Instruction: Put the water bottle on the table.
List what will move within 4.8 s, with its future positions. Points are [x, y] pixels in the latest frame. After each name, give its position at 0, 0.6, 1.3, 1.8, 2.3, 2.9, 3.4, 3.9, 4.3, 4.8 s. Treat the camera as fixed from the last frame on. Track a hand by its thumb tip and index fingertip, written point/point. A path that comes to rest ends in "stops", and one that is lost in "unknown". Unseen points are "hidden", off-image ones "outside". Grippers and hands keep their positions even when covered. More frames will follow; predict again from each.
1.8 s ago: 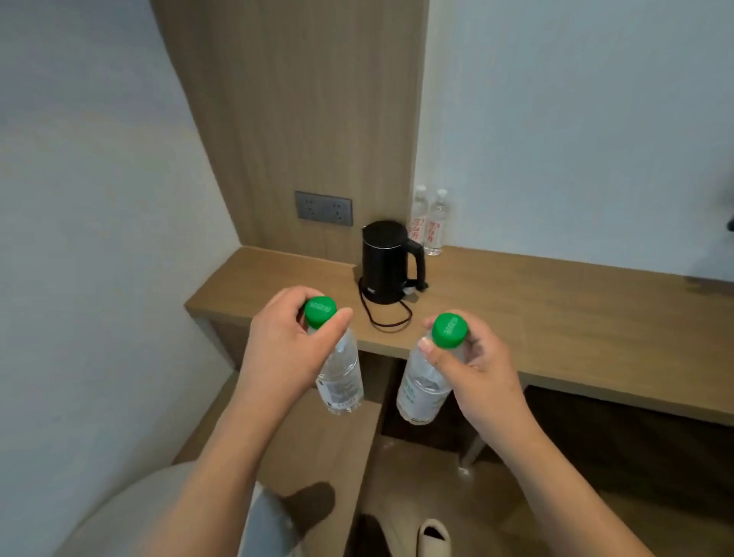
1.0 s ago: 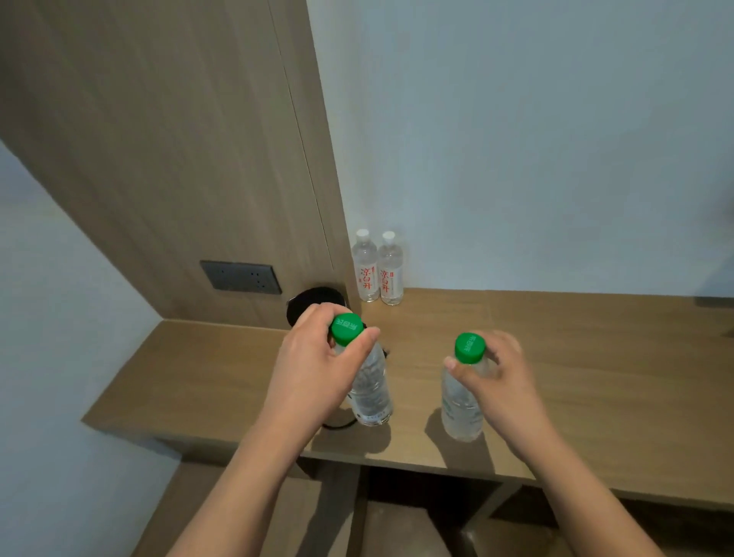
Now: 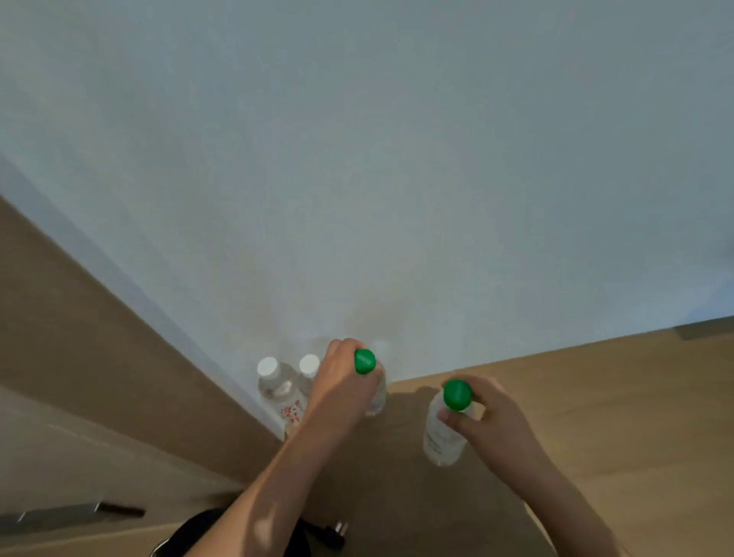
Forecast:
clear water bottle with green cap: [369, 386] [360, 382] [350, 374] stops
clear water bottle with green cap: [448, 426] [396, 374] [390, 367] stops
left hand: [377, 364]/[369, 354] [362, 355]/[347, 347] [399, 371]/[393, 348] outside unknown
right hand: [439, 413]/[444, 388] [389, 364]/[390, 344] [478, 393]/[482, 353] outside unknown

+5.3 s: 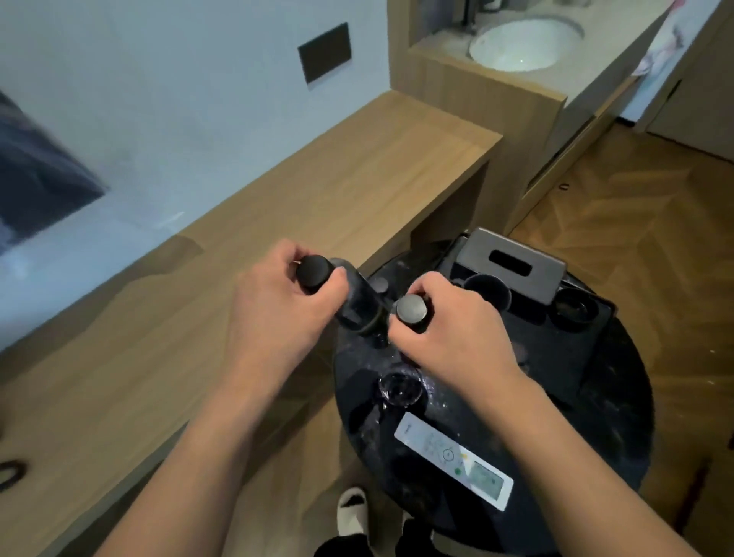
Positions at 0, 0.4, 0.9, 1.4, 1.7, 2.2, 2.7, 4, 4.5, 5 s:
dark bottle with black cap: [347, 295] [103, 443] outside hidden hidden hidden hidden hidden hidden outside
dark bottle with black cap: [411, 319] [194, 421] outside hidden hidden hidden hidden hidden hidden outside
left hand: [344, 270]/[321, 275] [46, 436]/[13, 459] unknown
right hand: [386, 315]/[409, 305] [130, 438]/[149, 410] outside unknown

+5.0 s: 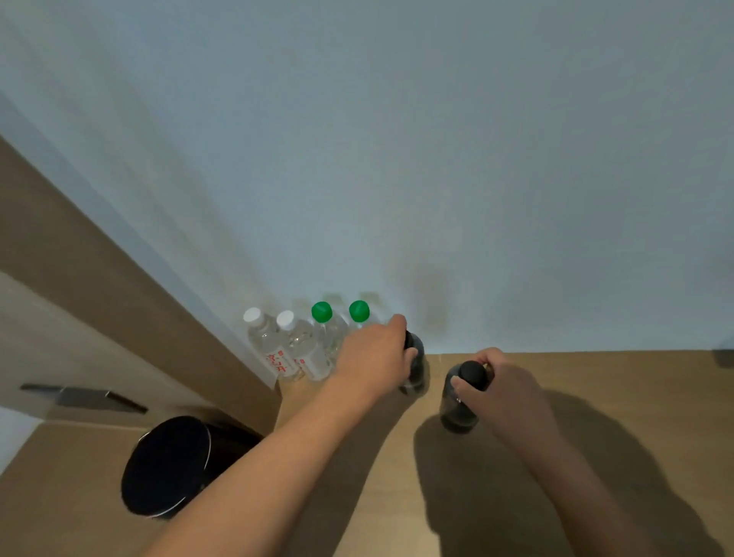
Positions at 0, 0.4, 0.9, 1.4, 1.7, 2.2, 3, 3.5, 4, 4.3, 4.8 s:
dark bottle with black cap: [411, 362] [412, 346] [402, 347] stops
dark bottle with black cap: [463, 397] [442, 360] [436, 359] stops
left hand: [415, 341]/[400, 330] [406, 329]/[401, 318] [371, 351]/[370, 340] [306, 438]/[310, 419] [359, 488]/[362, 448] outside unknown
right hand: [454, 380]/[469, 373] [432, 348]/[441, 339] [426, 347]/[439, 318] [403, 437]/[424, 386] [452, 555]/[489, 479] outside unknown

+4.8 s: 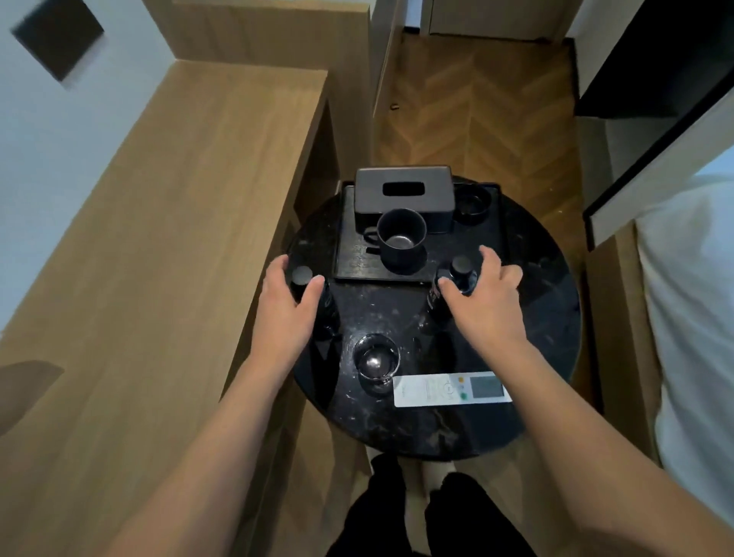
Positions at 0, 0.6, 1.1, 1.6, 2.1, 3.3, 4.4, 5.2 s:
dark labelled bottle with black cap: [314, 300] [292, 300] outside hidden hidden hidden hidden hidden
dark labelled bottle with black cap: [452, 287] [423, 274] [171, 474] hidden hidden hidden hidden hidden
left hand: [319, 276]/[285, 255] [286, 288]/[270, 286] outside unknown
right hand: [443, 278]/[481, 249] [411, 269]/[430, 256] [107, 542]/[108, 475] unknown

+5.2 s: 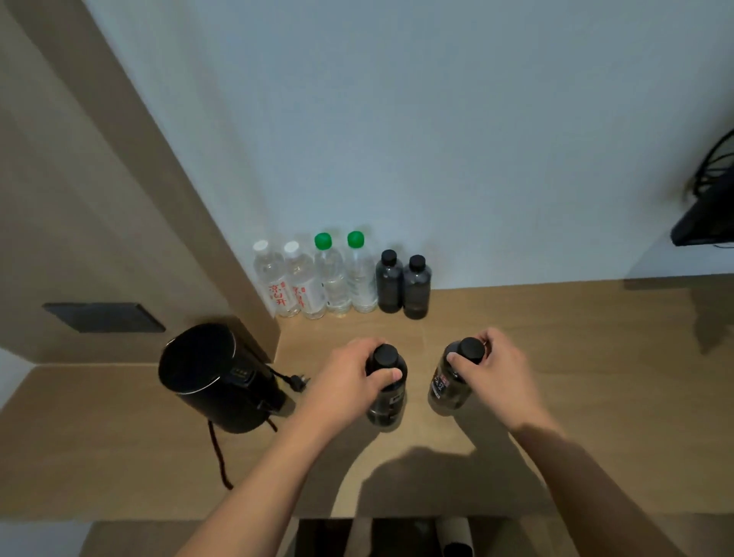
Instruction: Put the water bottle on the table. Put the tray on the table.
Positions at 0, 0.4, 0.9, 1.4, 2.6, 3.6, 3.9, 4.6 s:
dark labelled bottle with black cap: [387, 386] [438, 320] [449, 277] stops
dark labelled bottle with black cap: [455, 376] [483, 316] [475, 278] [470, 275] stops
left hand: [397, 366]/[393, 351] [450, 302]/[444, 291] [454, 262]/[449, 255] [454, 257]/[450, 247] [634, 357]/[631, 332] unknown
right hand: [450, 354]/[472, 355] [485, 291]/[497, 285] [476, 258]/[486, 251] [471, 256]/[478, 250] outside unknown

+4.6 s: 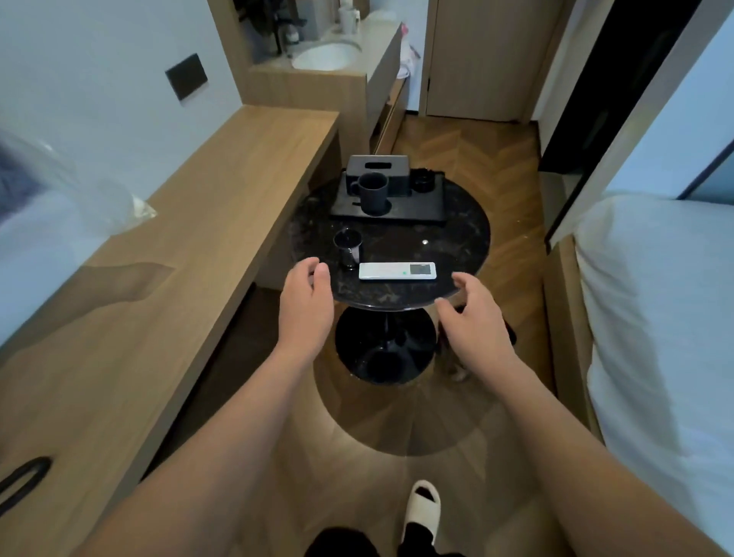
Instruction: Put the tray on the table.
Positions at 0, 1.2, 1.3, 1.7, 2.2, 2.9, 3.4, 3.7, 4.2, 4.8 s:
black tray with tissue box, mug and ashtray: [390, 198] [392, 186] [393, 194] [395, 202] [394, 191] [313, 184] [187, 325] outside outside hidden
left hand: [322, 264]/[320, 258] [339, 168]/[345, 182] [338, 167]/[336, 192] [350, 158]/[333, 190] [339, 156]/[332, 189] [238, 159]/[245, 192] [40, 376]/[75, 391] outside unknown
right hand: [441, 296]/[454, 269] [434, 183]/[446, 192] [431, 183]/[445, 193] [439, 188]/[451, 205] [435, 169]/[448, 184] [353, 135]/[364, 147] [205, 227]/[223, 237] [59, 410]/[97, 397] outside unknown

